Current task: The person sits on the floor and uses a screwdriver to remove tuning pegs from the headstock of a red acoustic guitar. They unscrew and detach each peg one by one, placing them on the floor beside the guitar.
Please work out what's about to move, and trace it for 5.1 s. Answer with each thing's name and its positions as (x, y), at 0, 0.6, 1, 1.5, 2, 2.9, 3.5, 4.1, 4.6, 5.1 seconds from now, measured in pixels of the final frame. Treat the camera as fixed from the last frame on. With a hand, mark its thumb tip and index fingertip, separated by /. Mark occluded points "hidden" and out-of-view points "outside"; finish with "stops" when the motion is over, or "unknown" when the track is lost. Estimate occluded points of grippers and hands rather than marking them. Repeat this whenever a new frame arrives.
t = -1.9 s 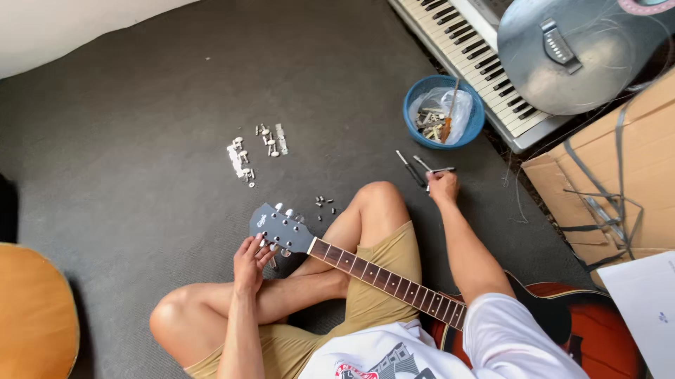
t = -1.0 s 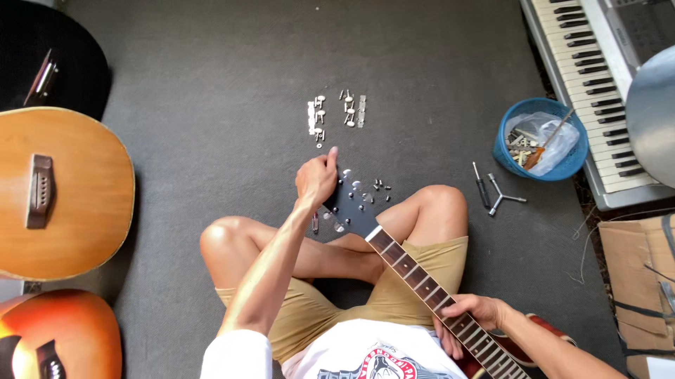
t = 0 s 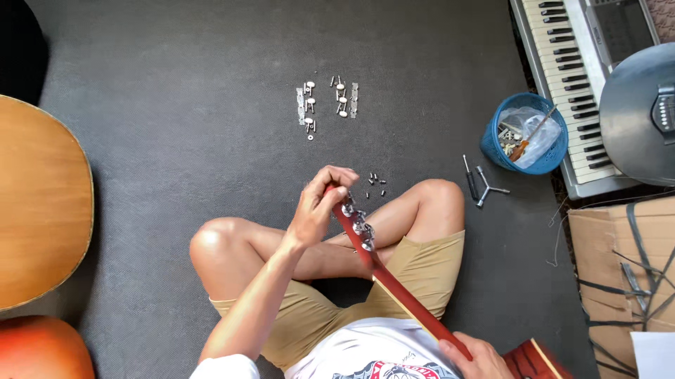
red acoustic guitar: (438, 332) (445, 349) (466, 343) (435, 290) (427, 296) (447, 300) (444, 291) (476, 288) (478, 292) (513, 322)
small red-handled screwdriver: (321, 215) (321, 215) (321, 215) (321, 215) (321, 215) (321, 215) (321, 215) (324, 204) (417, 237) (422, 218)
chrome tuning peg: hidden hidden (344, 213) (344, 213) (344, 213) (344, 213) (344, 213) (344, 213) (344, 213) (354, 201)
left hand: (342, 187)/(349, 186) (400, 206)/(407, 200) (337, 231)/(341, 223) (298, 209)/(299, 190) (307, 194)/(312, 174) (336, 187)/(348, 167) (304, 190)/(304, 191) (319, 188)/(318, 194) (370, 228)/(369, 228) (378, 196)/(372, 194)
right hand: (441, 341)/(452, 357) (442, 366)/(448, 368) (442, 348)/(473, 355) (411, 290)/(442, 288) (401, 291)/(427, 295) (409, 290)/(432, 294) (420, 288)/(441, 278) (442, 259)/(443, 256) (413, 241)/(410, 236) (415, 220)/(413, 218)

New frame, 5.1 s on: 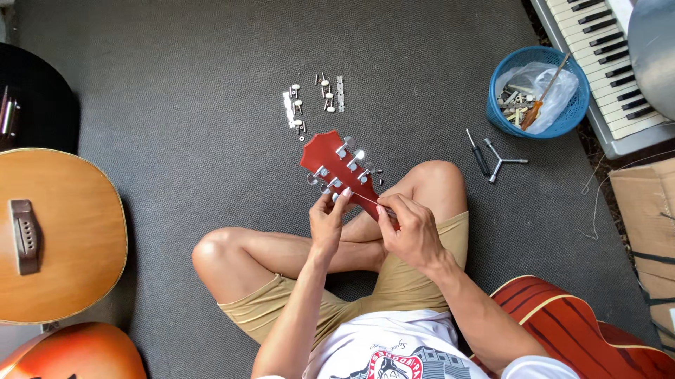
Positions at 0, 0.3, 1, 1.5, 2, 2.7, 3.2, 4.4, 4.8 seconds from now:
red acoustic guitar: (485, 305) (490, 309) (491, 320) (447, 297) (445, 303) (448, 306) (455, 309) (452, 321) (458, 317)
small red-handled screwdriver: (378, 204) (373, 207) (351, 219) (356, 226) (345, 229) (338, 244) (347, 256) (348, 246) hidden
left hand: (350, 187)/(348, 186) (351, 188)/(349, 188) (349, 196)/(346, 186) (355, 201)/(346, 190) (355, 200)/(347, 189) (352, 200)/(349, 192) (352, 199)/(346, 191) (351, 206)/(352, 198) (361, 199)/(354, 196)
right hand: (380, 208)/(376, 205) (375, 212)/(372, 211) (361, 206)/(370, 200) (370, 208)/(379, 216) (378, 212)/(385, 215) (364, 210)/(364, 205) (360, 224)/(362, 194) (366, 221)/(357, 200) (364, 216)/(361, 199)

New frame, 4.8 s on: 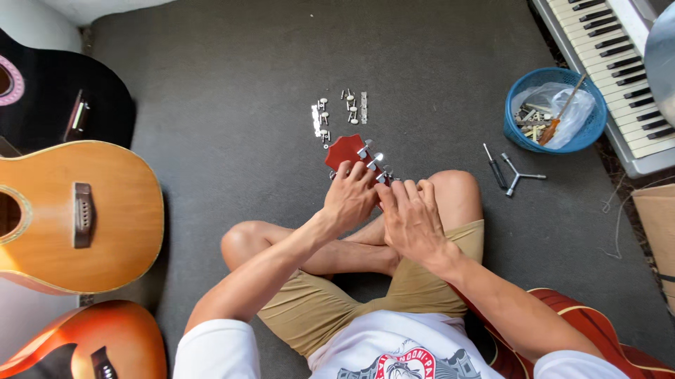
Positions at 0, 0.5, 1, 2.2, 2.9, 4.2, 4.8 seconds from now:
red acoustic guitar: (464, 298) (468, 298) (452, 285) (438, 269) (431, 263) (379, 193) (382, 203)
right hand: (380, 201)/(377, 186) (389, 206)/(381, 180) (385, 206)/(380, 186) (386, 203)/(382, 189) (388, 212)/(380, 189) (378, 209)/(381, 180) (384, 201)/(382, 185)

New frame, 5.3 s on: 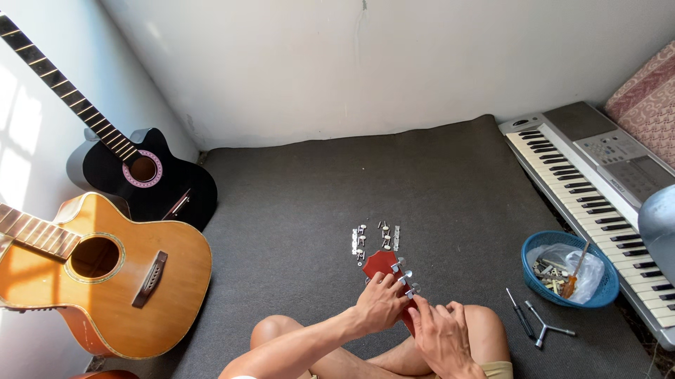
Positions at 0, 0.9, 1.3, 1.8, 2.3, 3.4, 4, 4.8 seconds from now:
red acoustic guitar: (408, 319) (409, 324) outside outside outside outside outside outside
small red-handled screwdriver: hidden hidden (464, 312) (471, 321) (458, 320) (398, 329) (446, 326) (406, 296)
chrome tuning peg: hidden hidden hidden hidden (397, 326) (377, 338) (376, 332) (375, 325)
left hand: (406, 310)/(400, 300) (405, 310)/(402, 303) (401, 307)/(403, 303) (396, 313)/(401, 308) (404, 318)/(403, 313) (383, 329)/(383, 321) (382, 336)/(381, 334) (386, 299)/(384, 287)
right hand: (410, 311)/(414, 297) (417, 330)/(410, 317) (466, 318)/(465, 313) (490, 335)/(483, 325) (467, 337)/(459, 320) (401, 331)/(399, 324) (450, 332)/(447, 325) (408, 297)/(409, 298)

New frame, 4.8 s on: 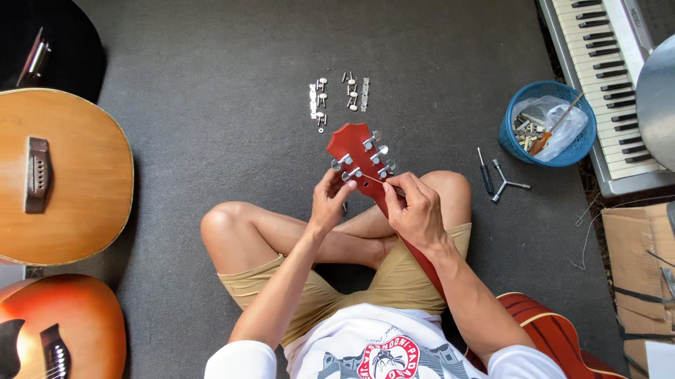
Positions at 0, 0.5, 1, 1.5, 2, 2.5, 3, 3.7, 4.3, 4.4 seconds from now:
red acoustic guitar: (435, 278) (434, 276) (433, 278) (433, 282) (443, 286) (444, 289) (445, 291) (441, 294) stops
small red-handled screwdriver: (384, 183) (381, 183) (375, 182) (368, 180) stops
left hand: (357, 180)/(353, 165) (362, 180)/(355, 170) (362, 178)/(354, 167) (361, 180)/(352, 164) (361, 179)/(353, 163) (359, 177)/(355, 167) (360, 174)/(357, 167) (359, 175)/(356, 165) (347, 173)/(330, 161) (341, 178)/(325, 166)
right hand: (387, 184)/(388, 185) (384, 186)/(386, 186) (376, 184)/(381, 183) (371, 178)/(378, 180) (379, 193)/(379, 194) (364, 197)/(361, 187) (374, 189)/(372, 183) (384, 187)/(390, 191) (374, 187)/(376, 184) (369, 188)/(371, 186)

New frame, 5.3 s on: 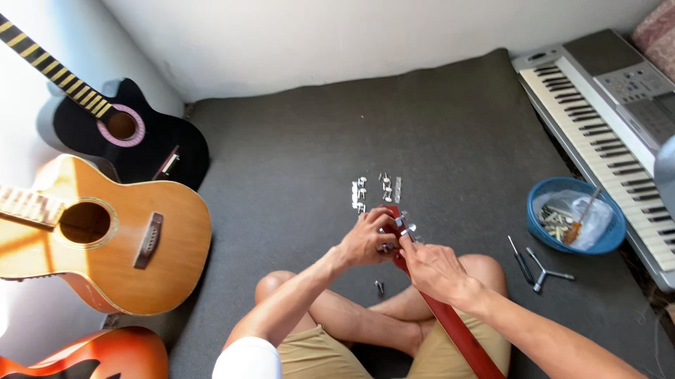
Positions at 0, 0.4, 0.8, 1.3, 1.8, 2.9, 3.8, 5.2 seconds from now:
red acoustic guitar: (461, 336) (454, 330) (409, 273) (404, 271) (415, 284) (452, 332) (446, 323) (445, 319)
right hand: (409, 256)/(406, 243) (414, 258)/(398, 249) (409, 258)/(397, 253) (399, 259)/(403, 246) (409, 251)/(405, 235) (392, 260)/(397, 246) (405, 252)/(402, 236) (409, 251)/(405, 229)

